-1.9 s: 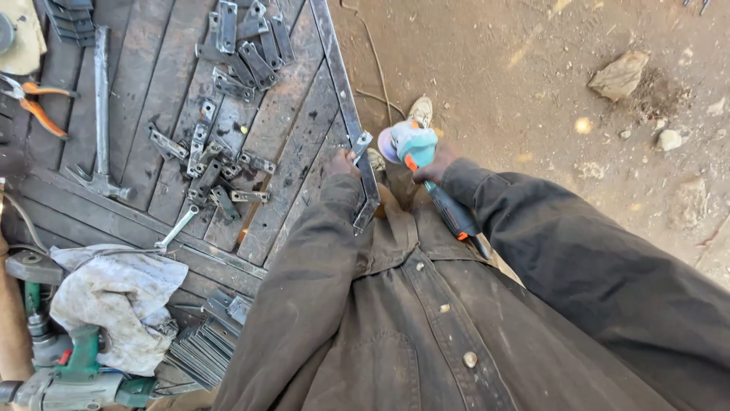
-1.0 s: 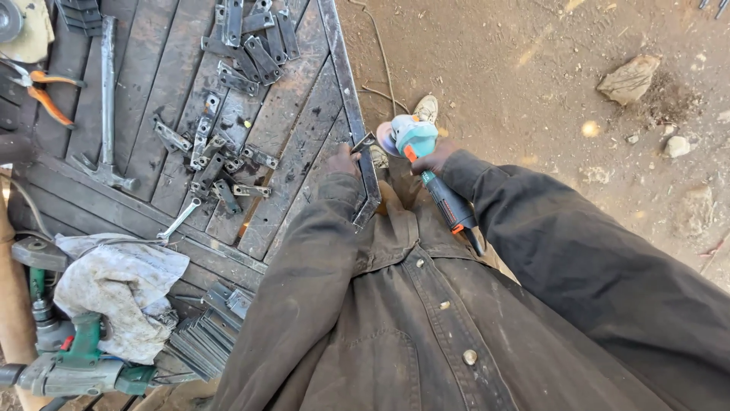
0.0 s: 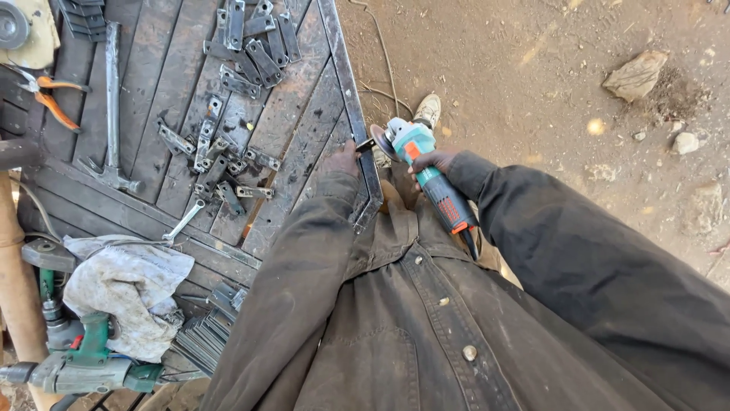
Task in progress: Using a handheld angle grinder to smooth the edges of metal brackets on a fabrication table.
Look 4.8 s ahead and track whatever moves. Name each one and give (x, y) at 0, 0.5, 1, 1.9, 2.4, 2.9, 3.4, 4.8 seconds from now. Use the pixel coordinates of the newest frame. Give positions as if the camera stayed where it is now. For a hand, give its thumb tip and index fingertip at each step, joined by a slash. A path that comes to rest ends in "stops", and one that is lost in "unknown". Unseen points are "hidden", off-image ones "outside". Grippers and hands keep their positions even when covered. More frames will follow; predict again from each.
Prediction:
metal bracket with holes: (364, 146) (366, 146) (365, 149) (366, 152) (367, 152) (369, 158) stops
left hand: (362, 156)/(352, 155) (363, 158)/(353, 158) (361, 151)/(356, 140) (361, 158)/(358, 158) (363, 156)/(360, 157) (372, 162)/(361, 163) (369, 164)/(359, 169) (363, 164)/(358, 171)
right hand: (409, 172)/(414, 174) (418, 173)/(421, 178) (420, 177)/(431, 164) (411, 188)/(426, 163) (418, 179)/(427, 162) (418, 171)/(422, 161) (420, 174)/(426, 163) (418, 178)/(422, 173)

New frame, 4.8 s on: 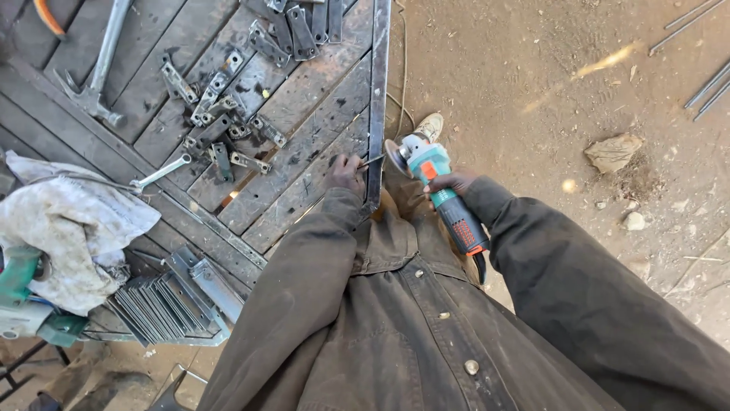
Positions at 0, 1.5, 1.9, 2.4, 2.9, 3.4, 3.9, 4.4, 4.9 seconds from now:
teal angle grinder: (440, 188) (432, 186) (426, 180) (430, 190) (430, 192) (437, 195) (445, 201) (424, 185) (421, 175)
metal bracket with holes: (371, 161) (379, 150) (372, 156) (373, 155) (370, 160) (372, 158) (373, 143) (365, 147) (362, 147)
left hand: (368, 164)/(361, 169) (375, 160)/(372, 159) (369, 156)/(367, 159) (369, 155)/(361, 154) (369, 162)/(355, 165) (362, 160)/(356, 168) (366, 142)/(366, 135) (365, 151)/(361, 149) (366, 152)/(361, 149)
right hand: (424, 194)/(426, 189) (421, 194)/(439, 179) (418, 198)/(431, 179) (422, 190)/(427, 181) (413, 196)/(419, 186) (425, 198)/(429, 190) (431, 205)/(441, 195) (415, 200)/(427, 188) (410, 194)/(423, 180)

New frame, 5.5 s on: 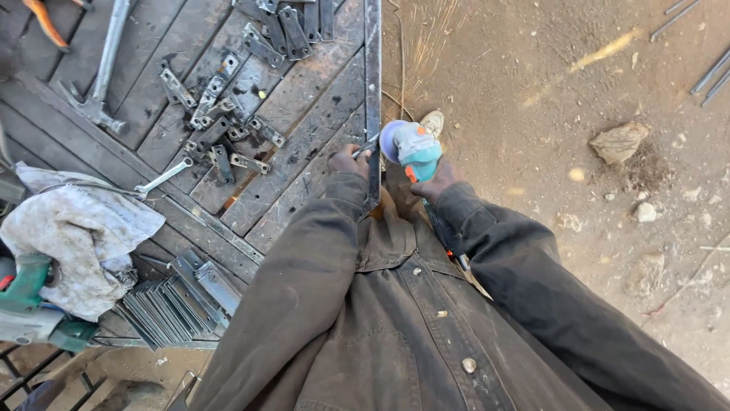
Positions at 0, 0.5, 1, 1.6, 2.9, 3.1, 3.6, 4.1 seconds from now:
teal angle grinder: (424, 171) (431, 178) (431, 180) (435, 175) (434, 181) (432, 183) (430, 181) (444, 183)
metal bracket with holes: (366, 146) (374, 143) (372, 143) (372, 144) (368, 143) (368, 143) (367, 137) (351, 121)
left hand: (367, 152)/(360, 150) (372, 147)/(362, 147) (374, 153)/(362, 150) (370, 152)/(360, 152) (364, 151)/(355, 153) (364, 152)/(355, 151) (365, 147)/(355, 145) (353, 135)/(346, 138)
right hand: (415, 186)/(428, 169) (421, 179)/(430, 168) (416, 184)/(426, 174) (420, 177)/(424, 173) (421, 181)/(423, 180) (418, 184)/(421, 181) (419, 176)/(428, 170) (431, 180)/(442, 170)

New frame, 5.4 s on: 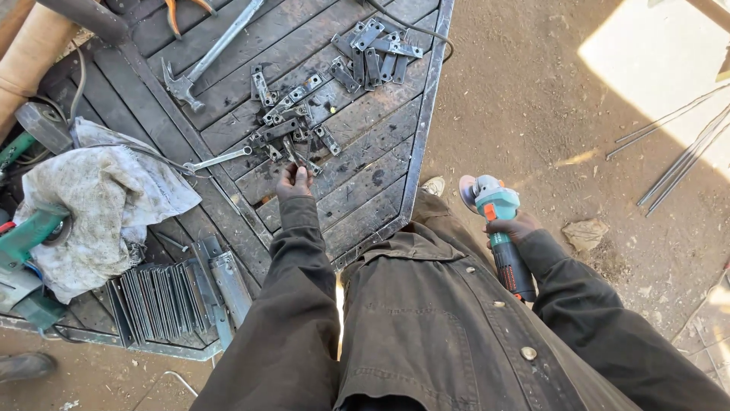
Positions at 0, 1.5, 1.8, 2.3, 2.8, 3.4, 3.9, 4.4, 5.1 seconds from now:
metal bracket with holes: (291, 154) (286, 176) (299, 125) (309, 153) (317, 164) (317, 166) (325, 176) (330, 168) (329, 154)
metal bracket with holes: hidden (317, 180) (300, 115) (319, 147) (338, 152) (330, 172) (339, 157) (332, 155) (325, 130)
left hand: (302, 167)/(297, 162) (293, 174)/(281, 171) (296, 129)/(299, 129) (307, 156)/(306, 149) (301, 174)/(303, 171) (314, 173)/(317, 173) (320, 185)/(326, 188) (327, 171)/(330, 172) (328, 166)/(322, 164)

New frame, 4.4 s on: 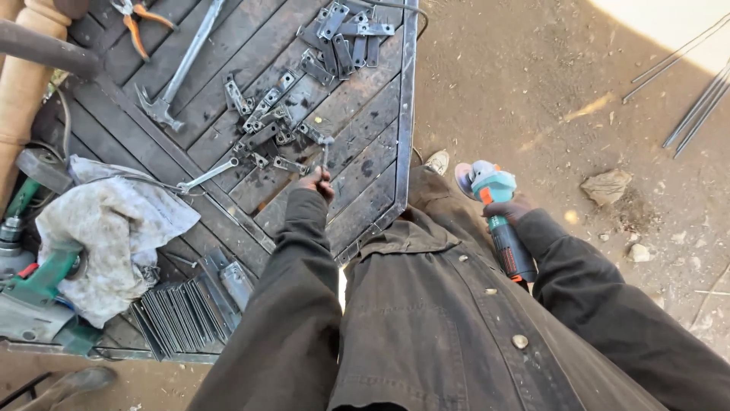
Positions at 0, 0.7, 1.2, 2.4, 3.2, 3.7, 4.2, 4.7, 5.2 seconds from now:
teal angle grinder: (496, 215) (496, 209) (494, 212) (447, 183) (459, 192) (464, 186) (469, 182) (462, 196) (454, 192)
metal bracket with holes: (324, 164) (318, 152) (318, 140) (389, 156) (403, 150) (402, 153) (400, 152) (403, 151) (392, 160)
metal bracket with holes: (325, 150) (312, 127) (335, 129) stops
left hand: (322, 167)/(326, 168) (321, 162)/(314, 162) (326, 139)/(331, 143) (389, 158)/(387, 163) (394, 157)/(385, 164) (391, 161)/(385, 158) (388, 161)/(381, 159) (396, 154)/(391, 157) (383, 158)/(379, 160)
right hand: (481, 217)/(492, 208) (480, 210)/(489, 203) (480, 213)/(491, 202) (438, 184)/(447, 172) (448, 190)/(455, 182) (452, 182)/(457, 176) (456, 180)/(458, 182) (449, 195)/(449, 200) (444, 187)/(452, 179)

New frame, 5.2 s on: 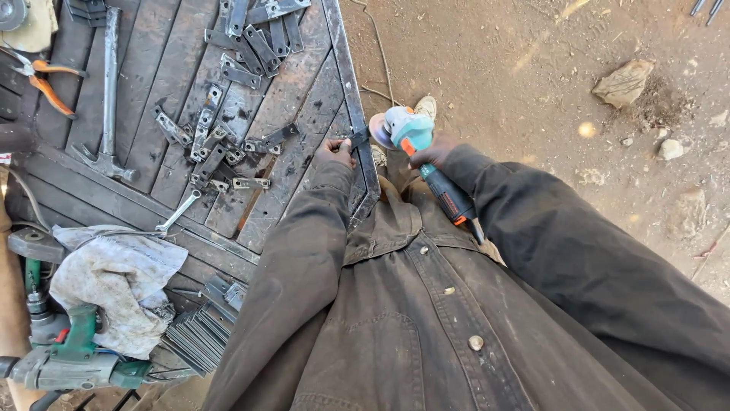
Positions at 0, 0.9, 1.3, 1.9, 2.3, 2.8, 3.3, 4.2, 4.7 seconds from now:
teal angle grinder: (424, 163) (421, 156) (421, 157) (422, 163) (429, 159) (428, 161) (432, 165) (445, 177) (446, 172)
left hand: (347, 141)/(344, 143) (346, 143)/(347, 147) (346, 145)/(349, 149) (357, 144)/(351, 138) (354, 149)/(342, 151) (355, 150)/(342, 155) (354, 148)/(341, 153) (365, 144)/(353, 142) (363, 126)/(364, 120)
right hand: (412, 162)/(420, 149) (409, 166)/(420, 145) (408, 162)/(415, 144) (412, 164)/(419, 152) (414, 164)/(420, 152) (413, 169)/(421, 157) (413, 166)/(417, 171) (430, 182)/(437, 173) (432, 178)/(439, 167)

